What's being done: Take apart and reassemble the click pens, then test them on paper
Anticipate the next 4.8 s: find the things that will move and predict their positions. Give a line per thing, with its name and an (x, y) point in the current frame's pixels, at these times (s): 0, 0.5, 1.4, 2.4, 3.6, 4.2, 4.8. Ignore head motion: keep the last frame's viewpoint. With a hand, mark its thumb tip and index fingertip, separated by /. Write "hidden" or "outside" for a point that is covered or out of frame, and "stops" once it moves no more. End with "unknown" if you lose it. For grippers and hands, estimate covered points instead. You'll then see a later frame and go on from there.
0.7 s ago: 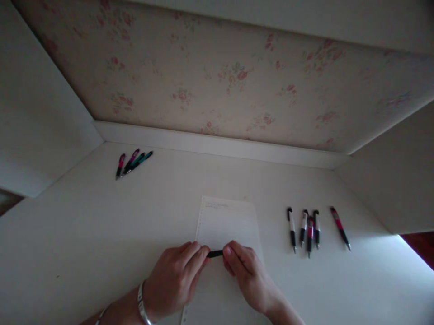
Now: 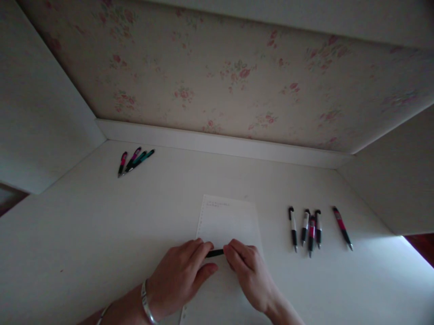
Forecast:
blue click pen body: (209, 255) (210, 252) (213, 262) (213, 265) (211, 260) (198, 256) (195, 267)
small silver pen tip: hidden hidden hidden (224, 262) (226, 256) (228, 241) (229, 229)
black rubber pen grip: (216, 253) (214, 251) (216, 262) (217, 264) (216, 259) (209, 229) (218, 235)
left hand: (215, 263)/(214, 250) (205, 253)/(207, 258) (211, 264)/(213, 263) (214, 258)/(203, 282) (214, 255)/(204, 279) (208, 236)/(211, 241) (215, 245)/(214, 260)
right hand: (222, 244)/(233, 267) (220, 249)/(216, 253) (219, 255)/(229, 279) (222, 267)/(221, 268) (229, 255)/(225, 266) (231, 234)/(227, 233) (215, 256)/(207, 239)

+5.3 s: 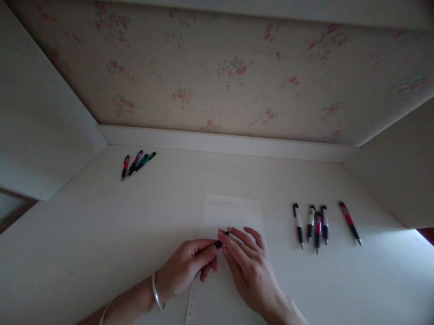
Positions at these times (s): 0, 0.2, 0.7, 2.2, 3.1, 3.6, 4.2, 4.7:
blue click pen body: (203, 265) (203, 267) (218, 253) (218, 252) (218, 252) (216, 254) (204, 264) (202, 262)
black rubber pen grip: (220, 243) (220, 243) (229, 243) (228, 243) (228, 243) (224, 245) (244, 227) (241, 226)
left hand: (220, 247)/(220, 263) (220, 246)/(221, 263) (222, 251)/(221, 277) (220, 250)/(214, 273) (220, 248)/(219, 272) (220, 245)/(218, 268) (218, 248)/(214, 267) (212, 241)/(215, 257)
right hand: (226, 250)/(215, 236) (228, 250)/(217, 236) (221, 248)/(225, 267) (222, 246)/(221, 267) (220, 245)/(217, 248) (227, 239)/(221, 251) (251, 221)/(243, 223) (248, 221)/(241, 217)

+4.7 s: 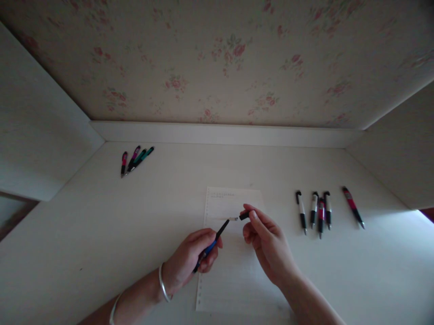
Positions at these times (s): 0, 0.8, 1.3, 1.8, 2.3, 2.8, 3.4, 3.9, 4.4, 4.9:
blue click pen body: (207, 252) (213, 255) (208, 254) (209, 247) (215, 250) (223, 241) (220, 237) (218, 234) stops
thin black pen front tube: (222, 228) (229, 235) (226, 230) (222, 227) (233, 235) (235, 228) (250, 216) (258, 211) (251, 221) (249, 218)
thin ink refill: hidden hidden hidden hidden hidden hidden (232, 228) (230, 221) (228, 218) (228, 226)
left hand: (216, 232)/(220, 247) (222, 238)/(224, 256) (222, 236)/(223, 251) (217, 230)/(218, 242) (230, 249)/(230, 254) (225, 241)/(227, 255) (222, 238)/(226, 239) (219, 236)/(223, 232) (219, 234)/(222, 230) (220, 236)/(223, 235)
right hand: (252, 211)/(244, 207) (245, 222)/(246, 208) (247, 224)/(246, 216) (242, 222)/(234, 214) (225, 234)/(226, 246) (232, 229)/(224, 224) (250, 214)/(243, 206) (256, 209)/(259, 197) (251, 216)/(251, 207) (238, 232)/(230, 217)

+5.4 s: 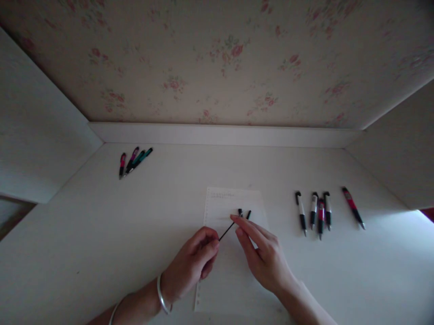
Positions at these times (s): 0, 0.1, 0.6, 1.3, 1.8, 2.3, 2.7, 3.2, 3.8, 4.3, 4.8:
blue click pen body: (214, 244) (213, 246) (205, 258) (205, 259) (204, 259) (203, 259) (200, 253) (202, 251) (225, 235) (221, 222) (223, 223)
thin ink refill: (227, 231) (224, 235) (222, 223) (222, 222) (250, 210) (229, 217) (229, 224) stops
left hand: (219, 240)/(218, 246) (222, 243)/(216, 253) (217, 236)/(214, 254) (218, 234)/(215, 250) (219, 238)/(218, 253) (215, 230)/(217, 246) (211, 226)/(212, 237) (214, 229)/(216, 238) (216, 230)/(219, 227) (212, 230)/(218, 227) (209, 228)/(213, 220)
right hand: (240, 233)/(230, 219) (236, 238)/(225, 224) (250, 220)/(243, 216) (233, 237)/(225, 228) (243, 227)/(239, 216) (242, 239)/(223, 225) (251, 235)/(240, 227) (202, 268)/(197, 263) (228, 242)/(223, 233) (232, 235)/(219, 229) (244, 226)/(236, 220)

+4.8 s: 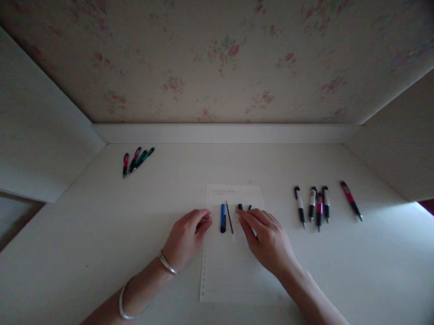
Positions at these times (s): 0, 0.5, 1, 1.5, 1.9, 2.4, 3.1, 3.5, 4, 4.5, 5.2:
thin ink refill: (229, 219) (229, 219) (229, 219) (229, 219) (229, 219) (229, 219) (226, 214) (227, 213) (227, 213) (227, 213) (231, 210)
left hand: (210, 223)/(214, 215) (209, 222)/(213, 218) (204, 217)/(204, 218) (190, 203)/(190, 206) (212, 230)/(216, 233) (210, 223)/(213, 218) (208, 221)/(211, 226) (205, 218)/(209, 219) (208, 220)/(210, 222) (209, 222)/(210, 225) (207, 220)/(215, 215)
right hand: (244, 220)/(237, 214) (247, 215)/(243, 211) (278, 199)/(272, 205) (274, 197)/(272, 196) (247, 218)/(243, 220) (232, 229)/(234, 235) (235, 225)/(234, 231) (238, 223)/(235, 229) (236, 223)/(235, 228) (238, 223)/(235, 227) (239, 219)/(234, 212)

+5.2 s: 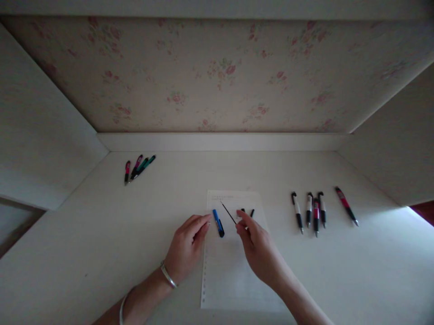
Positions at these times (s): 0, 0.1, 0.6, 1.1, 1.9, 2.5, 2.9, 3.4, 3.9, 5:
thin ink refill: (231, 216) (230, 217) (244, 218) (236, 224) (237, 223) (237, 227) (238, 227) (235, 227) (248, 217) (248, 218)
left hand: (208, 226)/(215, 221) (207, 225)/(215, 223) (217, 236)/(215, 235) (219, 237)/(216, 236) (220, 239)/(217, 237) (220, 236)/(218, 236) (220, 237)/(218, 238) (223, 239)/(219, 233) (223, 251)/(232, 233) (212, 237)/(220, 227)
right hand: (239, 225)/(234, 218) (235, 225)/(229, 223) (235, 223)/(232, 227) (231, 226)/(228, 230) (231, 227)/(228, 231) (228, 230)/(226, 232) (225, 230)/(224, 236) (226, 228)/(225, 234) (243, 218)/(242, 219) (245, 218)/(244, 218)

